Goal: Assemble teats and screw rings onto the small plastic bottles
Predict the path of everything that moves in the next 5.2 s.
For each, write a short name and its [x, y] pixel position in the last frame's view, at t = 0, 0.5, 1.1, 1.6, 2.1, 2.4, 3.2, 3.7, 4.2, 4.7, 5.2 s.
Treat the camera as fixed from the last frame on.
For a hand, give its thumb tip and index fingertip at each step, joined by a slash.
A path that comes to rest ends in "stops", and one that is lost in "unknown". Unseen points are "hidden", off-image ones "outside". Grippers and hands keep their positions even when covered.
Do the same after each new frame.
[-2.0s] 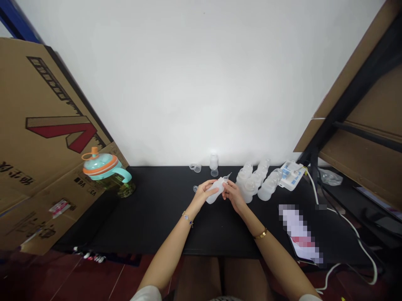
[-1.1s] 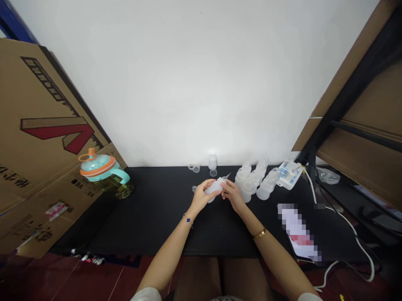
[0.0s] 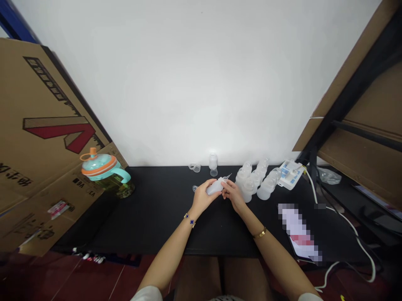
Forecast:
left hand: [219, 192]/[217, 181] [219, 192]/[217, 180] [221, 192]/[218, 181] [220, 190]/[219, 182] [220, 191]/[219, 183] [221, 191]/[218, 183] [222, 193]/[218, 182] [222, 194]/[218, 182] [225, 200]/[220, 185] [224, 197]/[221, 187] [225, 200]/[219, 194]

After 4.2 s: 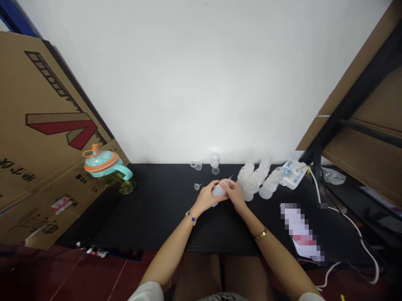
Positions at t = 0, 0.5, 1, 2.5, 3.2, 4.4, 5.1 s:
frosted plastic squeeze bottle with thin nozzle: [219, 191] [218, 189] [219, 193] [217, 195] [218, 194] [219, 194] [220, 200]
left hand: [227, 199]/[222, 183] [226, 195]/[222, 185] [227, 198]/[220, 192] [225, 192]/[226, 194] [226, 195]/[224, 193] [228, 197]/[224, 195] [230, 199]/[228, 200]

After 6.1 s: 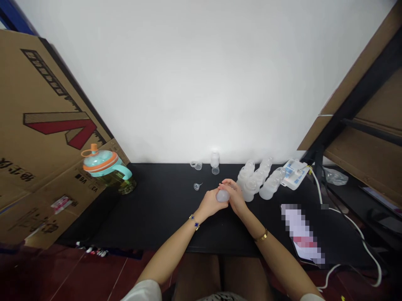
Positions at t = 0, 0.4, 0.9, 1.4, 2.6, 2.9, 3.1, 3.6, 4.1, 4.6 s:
right hand: [221, 184]/[223, 183] [222, 183]/[224, 183] [222, 183]/[224, 183] [223, 183]/[226, 183] [223, 183]/[226, 182] [224, 183]/[227, 182] [224, 183]/[227, 182] [225, 182]/[228, 182] [225, 181]/[226, 183] [228, 178]/[223, 181]

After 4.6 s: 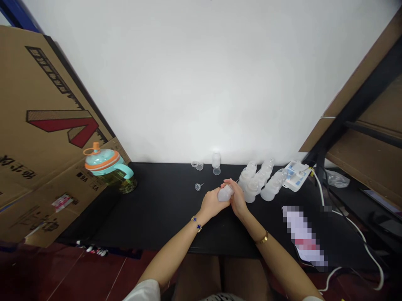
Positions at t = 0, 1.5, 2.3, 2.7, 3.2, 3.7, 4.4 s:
small clear plastic cap: [200, 166] [200, 166] [200, 166] [200, 166] [200, 166] [209, 167] [208, 171]
left hand: [229, 201]/[226, 196] [212, 178]/[216, 181] [192, 172]/[192, 166] [192, 171]/[193, 165] [196, 173]/[195, 176] [209, 171]/[208, 167] [208, 172]/[202, 168]
right hand: [230, 179]/[225, 182] [228, 180]/[223, 183] [222, 184]/[221, 183] [224, 183]/[221, 182] [223, 183]/[220, 183] [223, 183]/[220, 183] [220, 186]/[217, 185]

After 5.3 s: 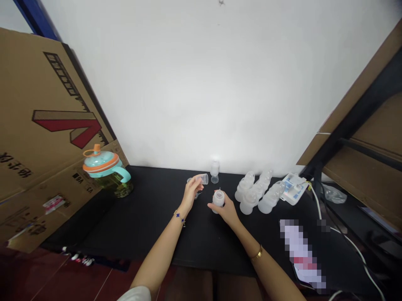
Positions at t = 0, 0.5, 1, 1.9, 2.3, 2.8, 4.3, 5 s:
frosted plastic squeeze bottle with thin nozzle: [218, 201] [216, 200] [217, 196] [218, 193] stops
left hand: [201, 179]/[203, 176] [198, 178]/[201, 177] [198, 179]/[200, 175] [195, 177]/[197, 177] [194, 176]/[197, 177] [194, 176]/[197, 175] [211, 188]/[206, 175] [210, 193]/[207, 177]
right hand: [209, 204]/[214, 192] [210, 206]/[214, 191] [211, 201]/[215, 191] [214, 199]/[220, 187] [213, 201]/[220, 192] [215, 199]/[221, 191] [217, 197]/[223, 191] [217, 196]/[222, 192]

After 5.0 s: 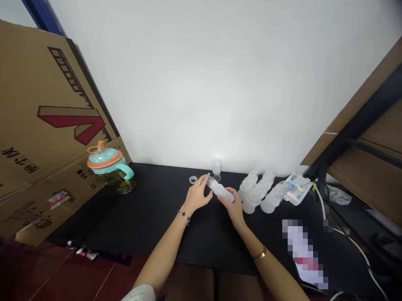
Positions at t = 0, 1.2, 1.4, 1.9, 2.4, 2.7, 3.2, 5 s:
left hand: [212, 191]/[209, 175] [216, 192]/[220, 182] [215, 192]/[219, 183] [217, 188]/[222, 188] [218, 188]/[223, 190] stops
right hand: [219, 195]/[224, 191] [219, 195]/[218, 186] [220, 194]/[218, 186] [225, 189]/[219, 191] stops

